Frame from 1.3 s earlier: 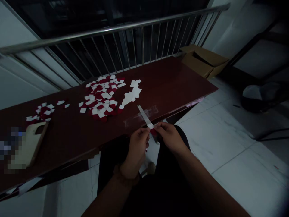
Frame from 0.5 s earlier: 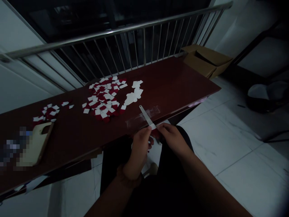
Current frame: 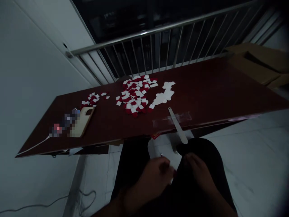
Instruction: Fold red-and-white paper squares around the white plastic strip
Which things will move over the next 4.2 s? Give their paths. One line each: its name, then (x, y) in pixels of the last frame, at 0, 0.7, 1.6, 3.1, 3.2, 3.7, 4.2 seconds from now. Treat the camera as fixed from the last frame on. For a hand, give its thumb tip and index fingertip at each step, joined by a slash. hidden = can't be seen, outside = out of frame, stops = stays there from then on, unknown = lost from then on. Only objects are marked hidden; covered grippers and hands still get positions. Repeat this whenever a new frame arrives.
red-and-white folded piece: hidden hidden (165, 163) (187, 145) (187, 144) (187, 143) (185, 141)
left hand: (173, 166)/(172, 172) (140, 156)/(140, 160) (162, 155)/(163, 156) (188, 143)/(187, 146) (188, 142)/(187, 146) (184, 141)/(186, 143) (185, 137)/(184, 140)
right hand: (187, 155)/(187, 163) (178, 156)/(176, 158) (177, 151)/(174, 153) (190, 139)/(190, 145) (192, 139)/(192, 145) (188, 138)/(189, 141) (196, 134)/(193, 139)

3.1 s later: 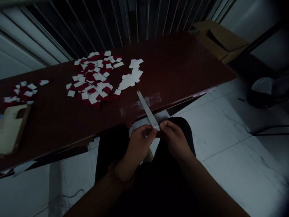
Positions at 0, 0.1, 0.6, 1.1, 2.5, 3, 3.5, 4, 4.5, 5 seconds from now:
red-and-white folded piece: (157, 131) (157, 130) (156, 129) (155, 127) (154, 122) (154, 123) (152, 121) (152, 122) (152, 119) (152, 119)
white paper square: hidden hidden hidden hidden hidden hidden hidden (140, 92) (148, 109) (148, 111)
left hand: (158, 129)/(158, 132) (157, 129)/(157, 131) (154, 128)/(156, 129) (154, 124)/(155, 126) (150, 115)/(156, 119) (146, 126)/(150, 133) (124, 83)/(125, 87) (138, 94)/(139, 90) (146, 109)/(145, 106) (147, 112)/(145, 109)
right hand: (159, 125)/(160, 130) (161, 124)/(161, 130) (157, 124)/(158, 127) (164, 118)/(162, 124) (153, 130)/(153, 133) (151, 132)/(150, 134) (150, 132)/(148, 133) (155, 126)/(151, 129) (152, 120)/(146, 124) (151, 118)/(146, 123)

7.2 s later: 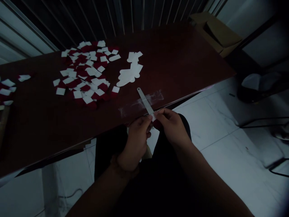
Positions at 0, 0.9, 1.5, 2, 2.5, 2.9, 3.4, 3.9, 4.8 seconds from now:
left hand: (153, 115)/(149, 125) (153, 118)/(154, 126) (154, 119)/(154, 125) (151, 119)/(155, 126) (150, 118)/(150, 125) (152, 119)/(154, 127) (154, 119)/(154, 123) (150, 116)/(149, 124) (155, 118)/(155, 122)
right hand: (154, 112)/(157, 119) (159, 118)/(159, 123) (157, 116)/(158, 123) (160, 116)/(159, 123) (161, 113)/(162, 121) (159, 116)/(160, 123) (157, 115)/(157, 120) (155, 113)/(159, 119) (166, 111)/(164, 114)

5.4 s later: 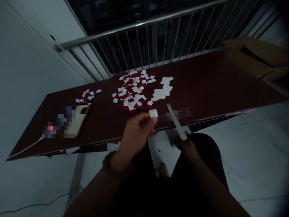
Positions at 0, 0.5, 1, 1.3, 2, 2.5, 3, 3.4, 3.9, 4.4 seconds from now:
red-and-white folded piece: hidden hidden hidden (88, 94) (184, 148) (180, 151) (182, 144) (183, 140) (186, 140) (186, 139)
left hand: (156, 120)/(156, 122) (108, 119)/(110, 119) unknown
right hand: (177, 138)/(177, 141) (174, 139)/(173, 141) (171, 138)/(169, 140) (168, 138)/(166, 138) (188, 140)/(182, 143) (182, 155)/(178, 143) (185, 142)/(183, 144) (185, 140)/(184, 141) (188, 137)/(186, 140) (188, 135)/(187, 139)

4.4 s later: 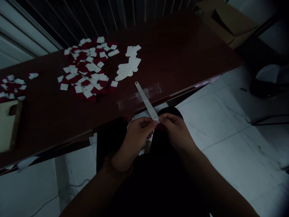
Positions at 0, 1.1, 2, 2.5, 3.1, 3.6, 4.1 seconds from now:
red-and-white folded piece: (157, 122) (157, 122) (157, 123) (157, 122) (157, 122) (157, 120) (153, 114)
left hand: (160, 122)/(156, 125) (156, 123)/(151, 127) (156, 122)/(154, 126) (155, 123)/(154, 125) (157, 122)/(155, 126) (157, 118)/(155, 123) (148, 106)/(151, 114)
right hand: (158, 117)/(158, 122) (159, 118)/(160, 123) (158, 119)/(159, 123) (159, 120)/(159, 123) (160, 119)/(159, 124) (159, 118)/(158, 122) (157, 105)/(155, 112)

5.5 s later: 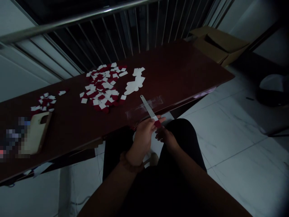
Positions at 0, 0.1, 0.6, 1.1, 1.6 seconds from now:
left hand: (156, 118)/(160, 117) (156, 117)/(159, 117) (147, 123)/(152, 123) (129, 88)/(130, 87) (128, 88)/(128, 90)
right hand: (161, 125)/(156, 132) (160, 126)/(156, 131) (161, 125)/(159, 129) (155, 128)/(153, 129) (155, 127)/(154, 129)

